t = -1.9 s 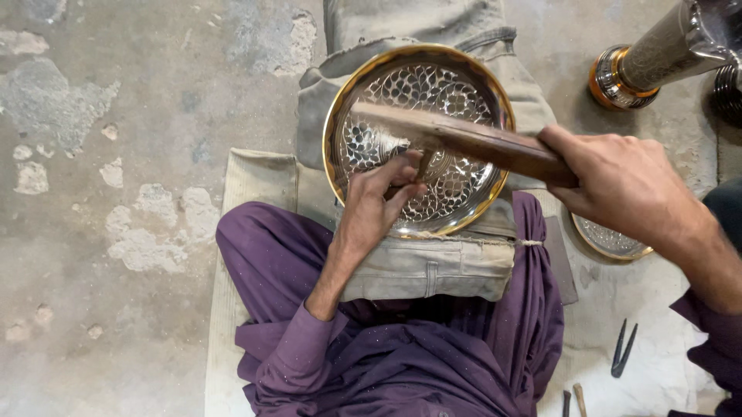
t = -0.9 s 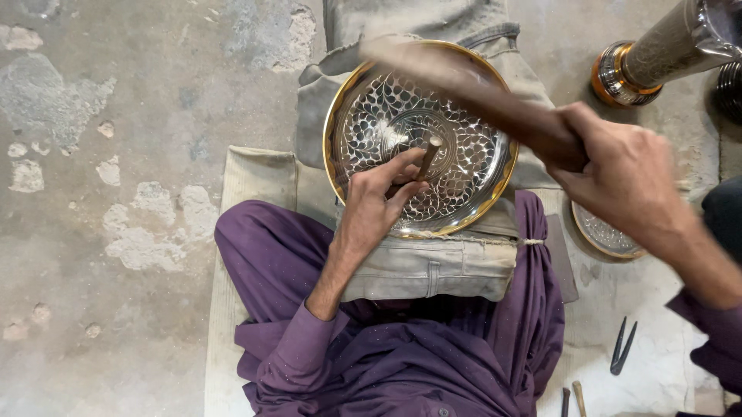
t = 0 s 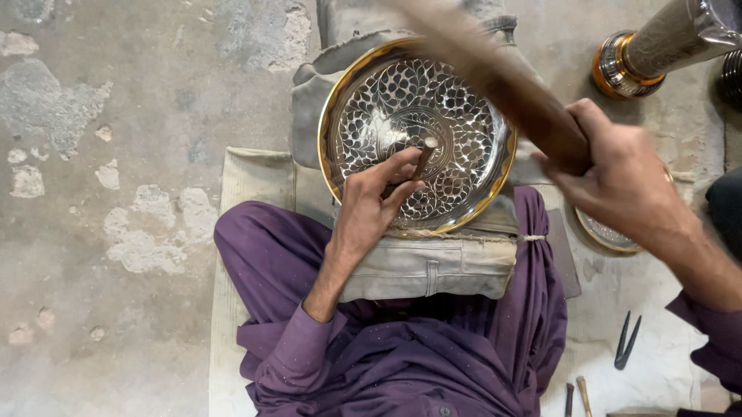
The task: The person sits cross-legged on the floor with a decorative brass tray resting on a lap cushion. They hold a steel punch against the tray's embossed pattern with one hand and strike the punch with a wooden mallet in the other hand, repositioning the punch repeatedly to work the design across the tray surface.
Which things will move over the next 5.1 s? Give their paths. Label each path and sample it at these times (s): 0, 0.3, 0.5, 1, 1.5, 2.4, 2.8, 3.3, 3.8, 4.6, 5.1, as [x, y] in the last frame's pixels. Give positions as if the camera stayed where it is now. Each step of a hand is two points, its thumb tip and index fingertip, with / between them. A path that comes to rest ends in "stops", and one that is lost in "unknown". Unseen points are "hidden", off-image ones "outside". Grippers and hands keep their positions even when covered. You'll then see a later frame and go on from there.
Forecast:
wooden mallet stick: [510, 87] [503, 98] [503, 99] [600, 78] [515, 127] [556, 103] [527, 145] [532, 152] [536, 154] [537, 137] [558, 126]
left hand: [419, 185]/[420, 152] [419, 185]/[418, 152] [417, 186]/[418, 154] [418, 187]/[422, 152] [419, 185]/[422, 151] [423, 188]/[426, 154] [420, 186]/[424, 153] [418, 187]/[422, 152] [410, 176]/[418, 147] [420, 185]/[421, 150] [419, 171]/[421, 134]
right hand: [539, 158]/[557, 115] [532, 177]/[548, 136] [537, 159]/[560, 123] [566, 157]/[585, 114] [567, 159]/[552, 104] [570, 167]/[578, 94] [586, 162]/[559, 119] [589, 166]/[563, 126] [587, 186]/[568, 136] [585, 178]/[572, 119] [588, 180]/[591, 108]

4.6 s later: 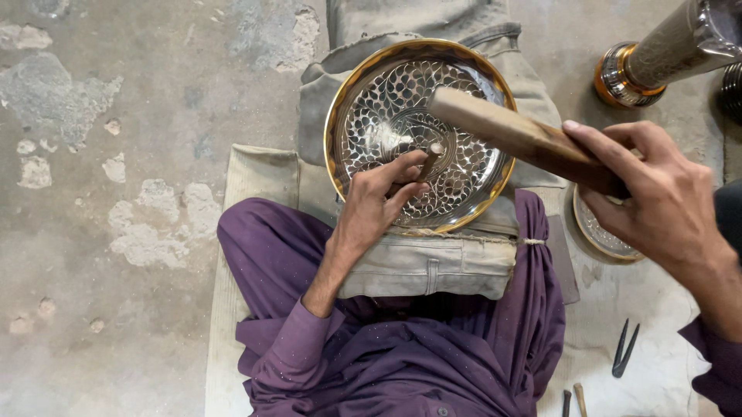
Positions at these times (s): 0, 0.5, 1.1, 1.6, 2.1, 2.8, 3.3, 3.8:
wooden mallet stick: [539, 144] [560, 133] [547, 140] [547, 146] [556, 141] [552, 152] stops
steel punch: [427, 166] [429, 154] [437, 156] stops
left hand: [422, 189]/[424, 154] [422, 175]/[425, 138] [429, 176]/[437, 140] stops
right hand: [586, 185]/[574, 126] [589, 187]/[593, 117] [592, 186]/[587, 128] [584, 179]/[578, 126] [597, 178]/[598, 123] [607, 179]/[587, 135] [598, 183]/[583, 136] [600, 182]/[579, 134]

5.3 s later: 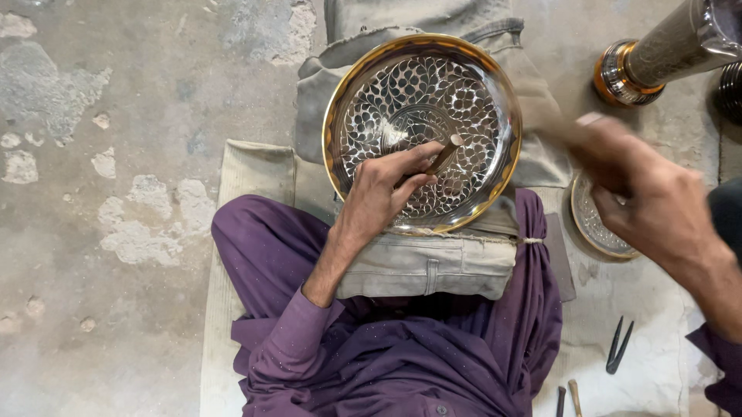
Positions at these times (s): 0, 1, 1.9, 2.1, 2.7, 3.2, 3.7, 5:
wooden mallet stick: [574, 139] [590, 108] [562, 146] [557, 155] [561, 152] [564, 141] [600, 121] [555, 157]
steel punch: [443, 158] [444, 158] [447, 160] [447, 160] [427, 152] [448, 158] stops
left hand: [428, 179]/[439, 143] [429, 179]/[441, 144] [430, 181]/[446, 147] [431, 182]/[447, 146] [422, 165]/[430, 136] [433, 179]/[448, 140] stops
right hand: [596, 184]/[598, 126] [591, 179]/[604, 121] [599, 177]/[592, 132] [605, 179]/[584, 141] [600, 190]/[591, 140] [591, 194]/[598, 129] [593, 179]/[628, 119] [604, 183]/[589, 142]

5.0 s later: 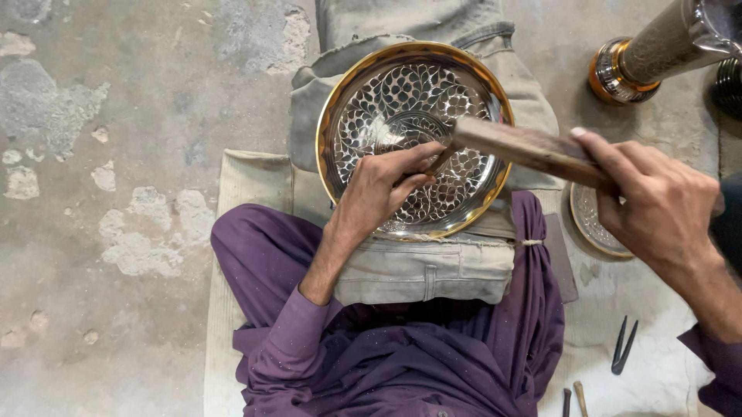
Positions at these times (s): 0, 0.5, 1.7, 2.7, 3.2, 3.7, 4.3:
wooden mallet stick: [554, 156] [552, 161] [660, 174] [519, 137] [539, 126] [539, 128] [538, 142]
steel punch: [442, 159] [442, 159] [421, 164] [415, 165] [411, 167] [411, 171] [410, 174]
left hand: [430, 179]/[442, 141] [428, 179]/[442, 142] [420, 188]/[422, 149] [420, 183]/[414, 152] [420, 187]/[414, 158] stops
right hand: [605, 181]/[588, 141] [601, 187]/[582, 143] [566, 232]/[604, 187] [546, 190]/[551, 127] [572, 152]/[540, 98] [573, 154]/[542, 104] [573, 160]/[544, 113]

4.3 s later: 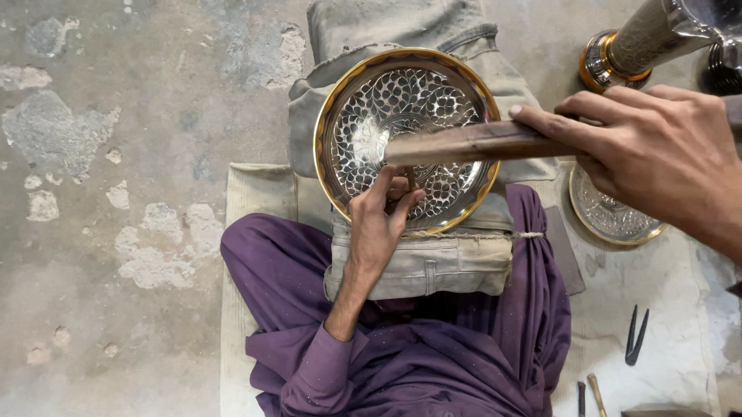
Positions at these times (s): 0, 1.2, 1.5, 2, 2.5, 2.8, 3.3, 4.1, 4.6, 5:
wooden mallet stick: [533, 138] [539, 120] [540, 142] [539, 142] [541, 138] [543, 123] [541, 126] [548, 135] [543, 144] [546, 111]
steel punch: [410, 177] [416, 175] [418, 177] [420, 178] [424, 177] stops
left hand: [418, 190]/[410, 163] [424, 194]/[414, 161] [424, 195]/[414, 164] [424, 197]/[417, 165] [427, 196]/[422, 166] [429, 199]/[421, 166] [429, 200]/[422, 169] stops
right hand: [570, 154]/[537, 109] [578, 156]/[547, 94] [579, 150]/[541, 108] [585, 154]/[548, 110] [583, 155]/[557, 108] [591, 157]/[562, 102] [590, 151]/[568, 98] [604, 157]/[572, 109] [594, 151]/[553, 114] [585, 158]/[560, 102]

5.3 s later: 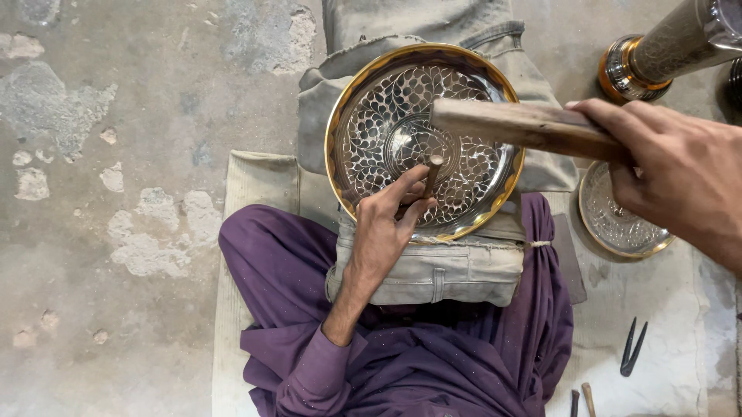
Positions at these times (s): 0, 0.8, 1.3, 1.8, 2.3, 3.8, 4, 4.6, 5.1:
wooden mallet stick: [559, 131] [551, 148] [562, 117] [555, 140] [555, 151] [555, 154] [558, 146] [556, 150] [553, 155]
right hand: [616, 156]/[587, 102] [594, 164]/[571, 124] [610, 156]/[593, 92] [593, 163]/[574, 116] [605, 164]/[573, 124] [601, 171]/[574, 130] [600, 176]/[590, 134] [598, 178]/[576, 124] [601, 173]/[572, 128]

